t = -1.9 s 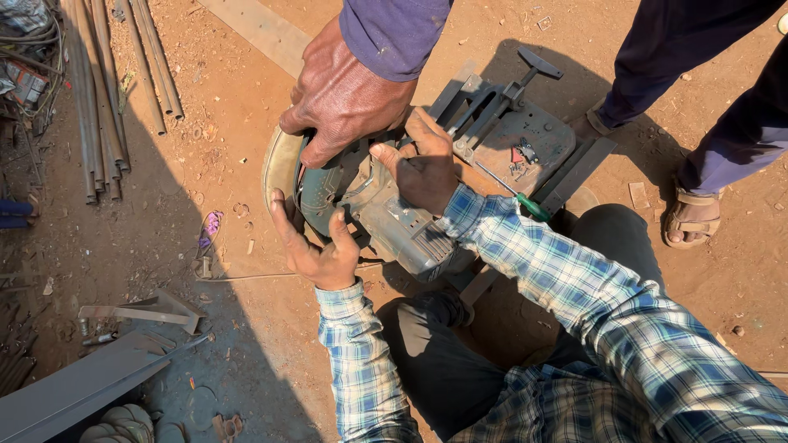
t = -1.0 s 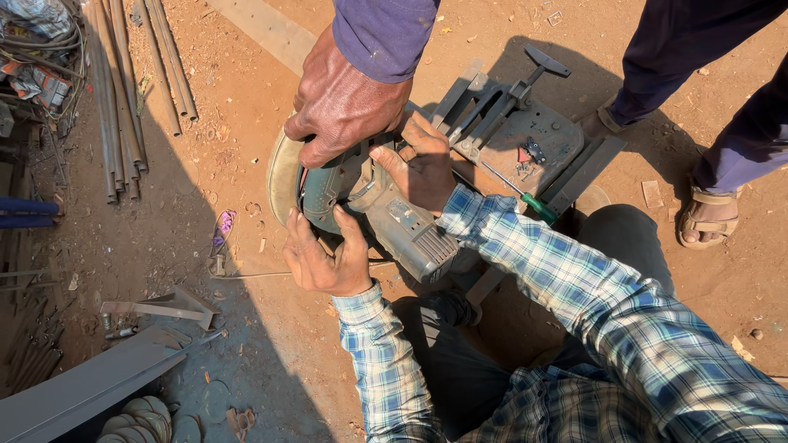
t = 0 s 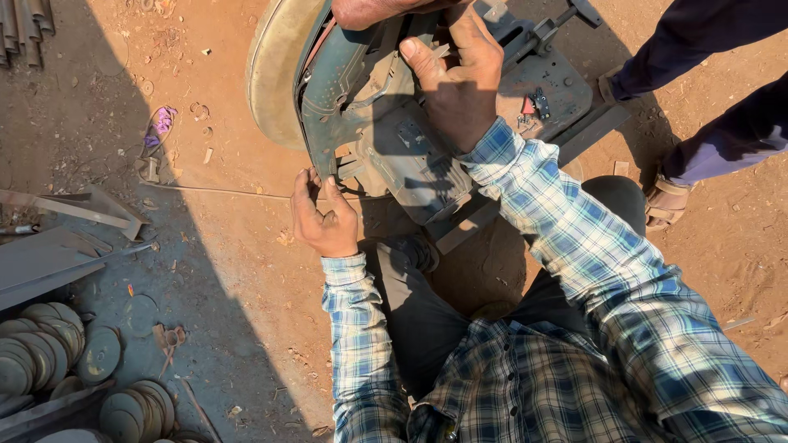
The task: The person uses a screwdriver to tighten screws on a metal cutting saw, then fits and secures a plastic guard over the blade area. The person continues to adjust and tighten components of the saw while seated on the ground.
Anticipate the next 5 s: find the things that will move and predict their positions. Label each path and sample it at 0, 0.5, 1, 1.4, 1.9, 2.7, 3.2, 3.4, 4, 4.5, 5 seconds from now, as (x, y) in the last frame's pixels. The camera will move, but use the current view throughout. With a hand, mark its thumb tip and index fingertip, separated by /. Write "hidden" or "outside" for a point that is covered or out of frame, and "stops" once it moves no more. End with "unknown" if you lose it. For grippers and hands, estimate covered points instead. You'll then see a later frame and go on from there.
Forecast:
teal plastic saw handle cover: (335, 68) (319, 57) (341, 50) (346, 59) (344, 57) (350, 47) (337, 35) (343, 46) (371, 38) (368, 49) (379, 49)
left hand: (329, 179)/(303, 173) (328, 175)/(298, 173) (331, 188)/(299, 178) (335, 197)/(303, 187) (343, 183)/(312, 170) (335, 129)/(298, 103) (333, 149)/(301, 128) (335, 152)/(302, 133) (349, 165)/(327, 160) (329, 168)/(290, 140) (329, 145)/(301, 131)
right hand: (403, 43)/outside (403, 42)/outside (405, 54)/outside (413, 62)/outside (402, 65)/outside (406, 86)/(389, 41) (395, 101)/(387, 38) (392, 102)/(387, 43) (397, 106)/(390, 49) (403, 108)/(403, 69) (412, 110)/(409, 69)

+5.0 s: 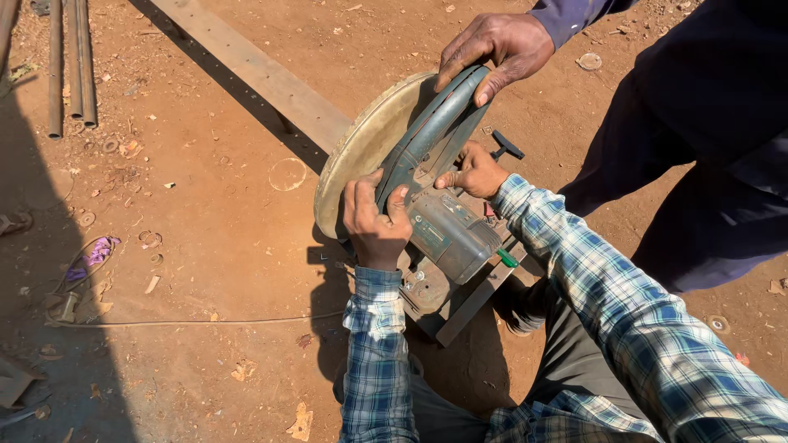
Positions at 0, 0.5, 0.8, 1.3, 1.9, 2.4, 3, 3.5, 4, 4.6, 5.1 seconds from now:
teal plastic saw handle cover: (431, 129) (414, 130) (415, 132) (409, 154) (413, 170) (425, 153) (433, 145) (442, 135) (443, 135) (447, 139) (435, 142)
left hand: (403, 181)/(378, 170) (400, 170)/(375, 161) (399, 174)/(371, 161) (396, 211)/(370, 196) (407, 208)/(377, 204) (403, 217)/(383, 201) (427, 187)/(402, 168) (420, 186)/(406, 175) (421, 187)/(411, 172) (417, 181)/(404, 169) (421, 168)/(401, 167)
right hand: (433, 183)/(428, 157) (425, 181)/(415, 160) (428, 178)/(419, 158) (434, 141)/(443, 121) (382, 139)/(414, 108) (415, 164)/(400, 116) (426, 165)/(419, 134) (437, 151)/(431, 141) (428, 153)/(421, 144) (429, 160)/(418, 144) (442, 158)/(407, 125)

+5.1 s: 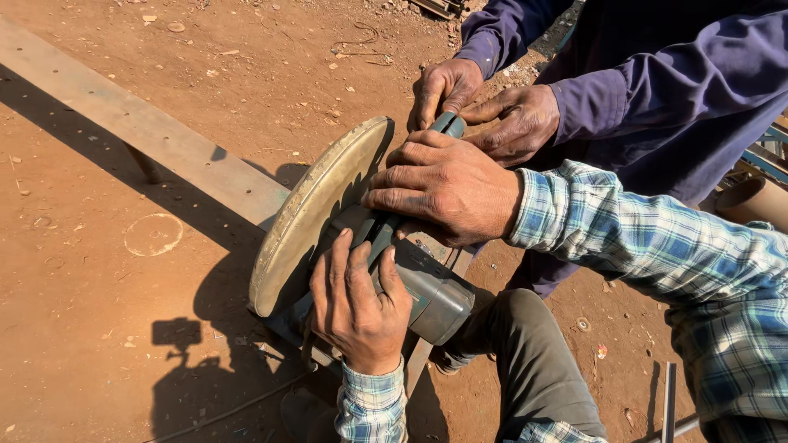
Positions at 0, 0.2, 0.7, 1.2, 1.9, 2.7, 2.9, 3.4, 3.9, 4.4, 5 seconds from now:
teal plastic saw handle cover: (400, 212) (396, 219) (391, 222) (396, 213) (362, 234) (335, 239) (333, 238) (318, 247) (299, 229) (266, 206) (253, 279)
left hand: (386, 242)/(361, 243) (386, 242)/(360, 244) (379, 242)/(351, 247) (387, 240)/(346, 228) (329, 313)/(294, 296) (324, 309)/(280, 303) (319, 309)/(282, 306) (315, 316)/(275, 307) (290, 300)/(273, 292) (307, 293)/(267, 290) (312, 318)/(259, 315)
right hand: (403, 227)/(365, 192) (399, 226)/(376, 204) (395, 220)/(382, 195) (415, 231)/(374, 189) (394, 209)/(367, 177) (386, 198)/(363, 171) (384, 201)/(360, 169) (360, 220)/(336, 179) (337, 207)/(334, 186) (460, 231)/(461, 230) (416, 257)/(403, 242)

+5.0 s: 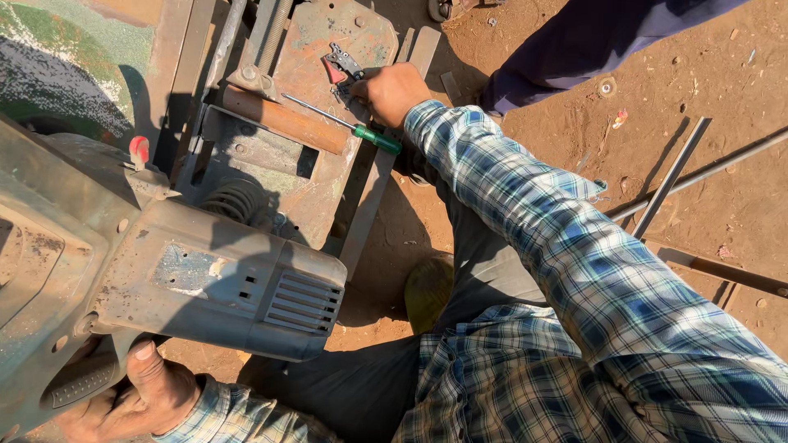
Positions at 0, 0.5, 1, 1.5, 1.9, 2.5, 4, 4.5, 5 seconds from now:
teal plastic saw handle cover: (31, 332) outside outside (34, 228) (43, 221) (46, 224) (47, 207) outside outside
green-handled screwdriver: (351, 127) (351, 127) (351, 127) (351, 127) (351, 127) hidden hidden hidden (363, 139)
small dark screw: hidden hidden hidden (194, 308) (180, 281) (179, 282) hidden hidden hidden
left hand: (151, 351)/(100, 339) (130, 362)/(81, 345) (124, 325)/(89, 332) (131, 325)/(83, 341) (129, 326)/(95, 335) (126, 328)/(77, 323) (140, 318)/(94, 315) (138, 310)/(91, 319) (150, 319)/(110, 317)
right hand: (378, 110)/(354, 90) (369, 103)/(352, 91) (384, 170)/(382, 163) (204, 309)/(196, 296) (199, 287)/(190, 276) (190, 284)/(183, 277) (204, 295)/(179, 293) (363, 201)/(365, 178) (384, 150)/(381, 120)

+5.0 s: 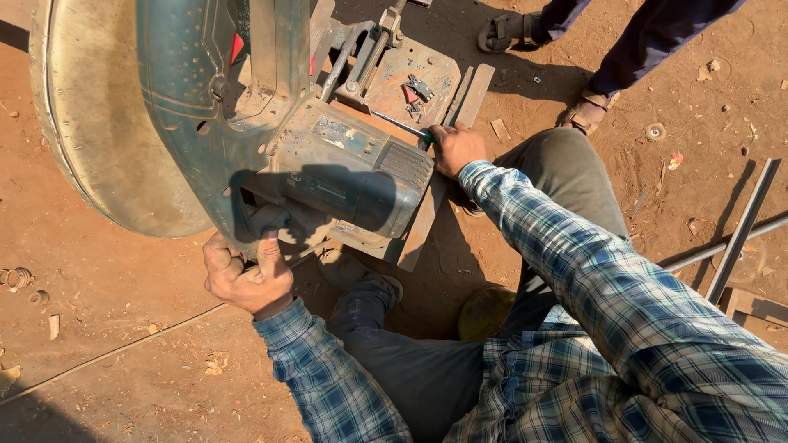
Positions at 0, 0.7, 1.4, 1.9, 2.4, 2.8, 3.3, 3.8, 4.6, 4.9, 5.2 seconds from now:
teal plastic saw handle cover: (191, 86) (165, 165) (162, 167) (158, 166) (154, 159) (153, 159) (148, 149) (150, 22) stops
green-handled screwdriver: (422, 135) (384, 281) (346, 278) (346, 272) (346, 262) (340, 270) (343, 271) (370, 269) (384, 254) (389, 260) (384, 272)
left hand: (274, 228)/(243, 234) (238, 220)/(213, 217) (239, 219)/(206, 215) (241, 217)/(206, 218) (240, 217)/(206, 216) (241, 219)/(207, 214) (239, 220)/(206, 216) (262, 275)/(213, 272) (350, 343)/(323, 342) (351, 338)/(324, 338) (345, 338)/(317, 335)
right hand: (438, 151)/(435, 126) (407, 269)/(407, 249) (367, 257)/(363, 238) (366, 256)/(364, 238) (368, 252)/(381, 241) (357, 272)/(376, 256) (356, 266)/(375, 262) (366, 261)/(388, 261) (366, 254)/(394, 278) (366, 263)/(385, 272) (365, 281)/(378, 277)

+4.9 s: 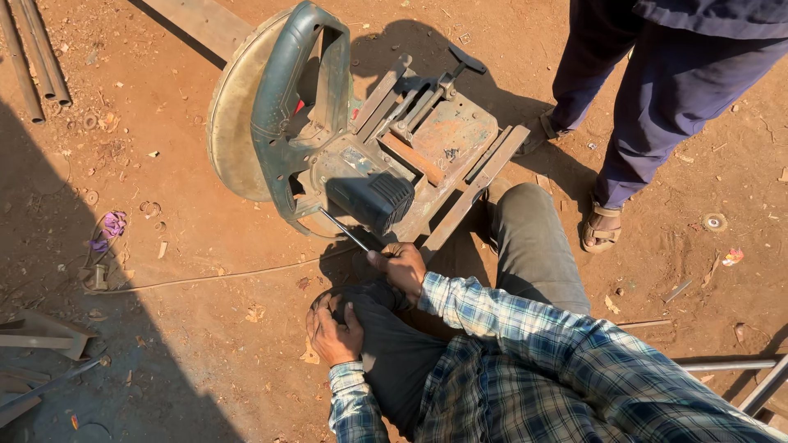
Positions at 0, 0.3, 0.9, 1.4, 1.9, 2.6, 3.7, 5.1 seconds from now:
teal plastic saw handle cover: (276, 98) (276, 98) (276, 98) (276, 98) (276, 98) (276, 98) (311, 61) (307, 58)
green-handled screwdriver: (367, 249) (368, 254) (376, 253) (466, 170) (444, 172) (436, 173) (356, 37) (351, 25)
left hand: (346, 302)/(329, 294) (343, 301)/(326, 292) (343, 301)/(327, 293) (342, 302)/(325, 297) (345, 292)/(335, 291) (348, 300)/(335, 293) (311, 59)/(296, 32) (313, 62)/(296, 30)
right hand: (368, 253)/(381, 264) (364, 265)/(374, 265) (386, 250)/(373, 259) (462, 182)/(465, 179) (446, 179)/(451, 177) (441, 180)/(446, 176) (333, 60)/(327, 57) (329, 49)/(328, 48)

